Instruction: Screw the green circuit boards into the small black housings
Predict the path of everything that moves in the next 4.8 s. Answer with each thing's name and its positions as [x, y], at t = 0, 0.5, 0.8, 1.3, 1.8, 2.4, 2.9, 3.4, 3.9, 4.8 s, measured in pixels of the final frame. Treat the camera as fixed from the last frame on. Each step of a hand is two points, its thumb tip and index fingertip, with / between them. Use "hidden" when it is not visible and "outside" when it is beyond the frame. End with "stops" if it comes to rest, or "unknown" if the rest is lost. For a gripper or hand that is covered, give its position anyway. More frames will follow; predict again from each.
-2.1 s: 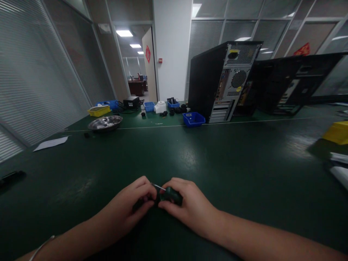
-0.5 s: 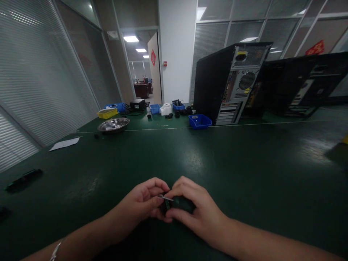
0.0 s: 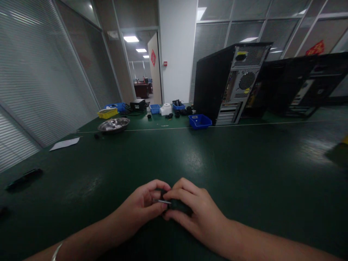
dark green-handled screwdriver: [178, 206] [179, 203] [181, 202] [183, 199] [182, 190] [182, 189] [182, 195] stops
small black housing: [164, 199] [162, 194] [131, 158] [95, 152] [146, 171] [154, 182] [156, 188] stops
small green circuit board: [165, 199] [164, 201] [159, 191] [152, 178] [147, 168] [155, 182] [156, 187] stops
left hand: [172, 207]/[173, 194] [168, 199]/[171, 189] [130, 159]/[135, 151] [94, 144]/[97, 143] [147, 166]/[151, 165] [159, 187]/[164, 178] [160, 190]/[165, 184] [158, 193]/[165, 187] [160, 189]/[165, 185] [160, 190]/[165, 185]
right hand: [166, 216]/[162, 201] [169, 211]/[160, 197] [171, 210]/[163, 197] [173, 205]/[165, 196] [175, 194]/[167, 181] [174, 192]/[164, 180] [174, 197]/[163, 185] stops

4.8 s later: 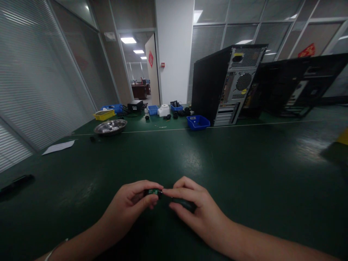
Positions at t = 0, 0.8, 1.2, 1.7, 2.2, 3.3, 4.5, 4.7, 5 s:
dark green-handled screwdriver: [181, 202] [180, 205] [180, 205] [180, 203] [180, 203] [180, 204] [182, 197] stops
small black housing: [154, 193] [154, 193] [153, 193] [149, 187] [156, 190] [156, 196] [159, 219] [158, 223] [160, 220]
small green circuit board: [153, 192] [153, 192] [153, 191] [147, 186] [154, 192] [155, 196] [160, 218] [161, 223] [161, 219]
left hand: [158, 195]/[164, 190] [158, 196]/[164, 189] [157, 197]/[164, 192] [156, 192]/[155, 184] [159, 194]/[165, 186] [155, 200]/[163, 198] [161, 223]/[171, 229] [160, 234]/[181, 225] [168, 241]/[164, 211]
right hand: [173, 205]/[160, 191] [172, 208]/[159, 195] [172, 210]/[159, 198] [172, 206]/[160, 191] [173, 206]/[161, 193] [173, 208]/[159, 194] [174, 198]/[163, 188] stops

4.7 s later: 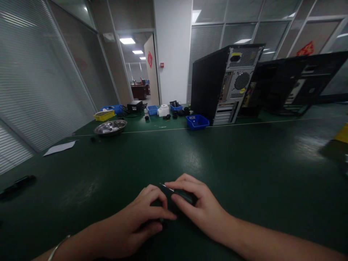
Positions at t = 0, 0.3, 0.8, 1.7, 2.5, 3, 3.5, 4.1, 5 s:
dark green-handled screwdriver: [181, 194] [182, 193] [182, 193] [182, 192] [179, 202] [181, 200] [180, 204] [181, 201] [182, 198]
small black housing: [158, 220] [160, 217] [157, 212] [160, 208] [159, 199] [163, 202] [164, 207] [136, 167] [130, 164]
small green circuit board: [161, 220] [161, 216] [161, 212] [171, 214] [170, 208] [169, 203] [166, 207] hidden hidden
left hand: [160, 230]/[180, 222] [168, 237]/[164, 208] [156, 224]/[165, 216] [163, 225]/[169, 204] [162, 213]/[167, 192] [170, 224]/[169, 199] [172, 222]/[169, 201] [138, 165]/[143, 158] [129, 161]/[133, 156]
right hand: [174, 196]/[163, 187] [174, 194]/[165, 185] [174, 195]/[165, 185] [174, 196]/[166, 189] [173, 216]/[170, 205] [169, 210]/[168, 201] [167, 215]/[164, 205] [171, 208]/[164, 194] [172, 207]/[165, 194]

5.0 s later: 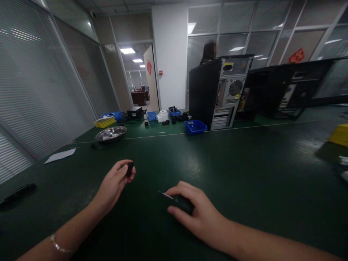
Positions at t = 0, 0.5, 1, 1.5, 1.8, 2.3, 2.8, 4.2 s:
small black housing: [129, 170] [154, 194] [152, 195] [152, 197] [152, 196] [152, 197] [153, 194] [152, 193]
left hand: [129, 167]/[132, 162] [156, 194]/[164, 186] [156, 198]/[163, 194] [157, 200]/[163, 194] [158, 199]/[163, 192] [158, 202]/[163, 194] [159, 195]/[159, 189] [157, 196]/[161, 190]
right hand: [171, 212]/[164, 199] [171, 208]/[158, 195] [171, 207]/[158, 192] [171, 208]/[157, 192] [170, 207]/[157, 191] [170, 209]/[157, 195] [172, 211]/[159, 196] [172, 204]/[162, 193]

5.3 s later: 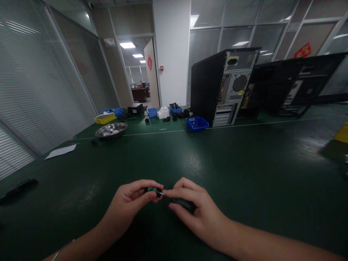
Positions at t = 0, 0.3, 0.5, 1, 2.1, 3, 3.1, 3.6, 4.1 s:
dark green-handled screwdriver: [180, 202] [181, 200] [183, 193] [184, 193] [179, 209] [180, 207] [182, 203] [182, 201] [181, 197]
small black housing: [153, 192] [149, 185] [150, 209] [158, 219] [162, 211] [162, 198] [153, 184] [107, 159] [140, 170]
small green circuit board: [152, 190] [147, 183] [154, 191] [174, 217] [169, 212] [163, 199] [153, 185] hidden hidden
left hand: [158, 195]/[162, 188] [153, 186]/[158, 186] [161, 209]/[165, 215] [168, 241]/[163, 214] [169, 226]/[169, 204] [166, 205]/[168, 190] [155, 187]/[158, 178] [105, 155]/[108, 154] [139, 167]/[146, 164]
right hand: [172, 206]/[160, 194] [172, 204]/[162, 193] [174, 196]/[166, 186] [175, 196]/[167, 185] [170, 219]/[169, 206] [166, 219]/[164, 201] [168, 214]/[164, 194] [170, 211]/[166, 201] [171, 206]/[167, 195]

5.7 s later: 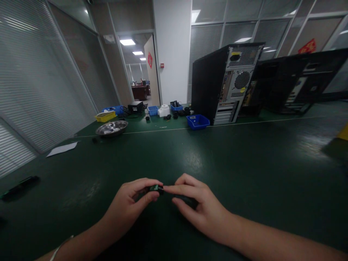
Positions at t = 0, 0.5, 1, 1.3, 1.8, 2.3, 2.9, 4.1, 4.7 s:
dark green-handled screwdriver: [183, 198] [182, 200] [184, 196] [183, 196] [182, 198] [182, 198] [184, 191] [184, 196] [181, 209]
small black housing: [157, 190] [161, 197] [154, 188] [153, 189] [154, 191] [154, 190] [154, 215] [162, 203] [164, 213]
small green circuit board: [156, 188] [160, 193] [153, 185] [153, 188] [154, 190] [154, 188] hidden [173, 202] [169, 214]
left hand: [159, 193]/[164, 186] [163, 199]/[160, 186] [161, 193]/[164, 181] [159, 193]/[166, 184] [158, 194]/[166, 189] [159, 192]/[164, 188] [164, 220]/[169, 222] [167, 218]/[167, 199] [173, 235]/[171, 206]
right hand: [176, 201]/[162, 189] [175, 206]/[164, 196] [176, 200]/[163, 189] [176, 199]/[163, 189] [176, 203]/[163, 193] [175, 203]/[161, 193] [177, 193]/[165, 185] [173, 218]/[173, 202] [169, 225]/[169, 208]

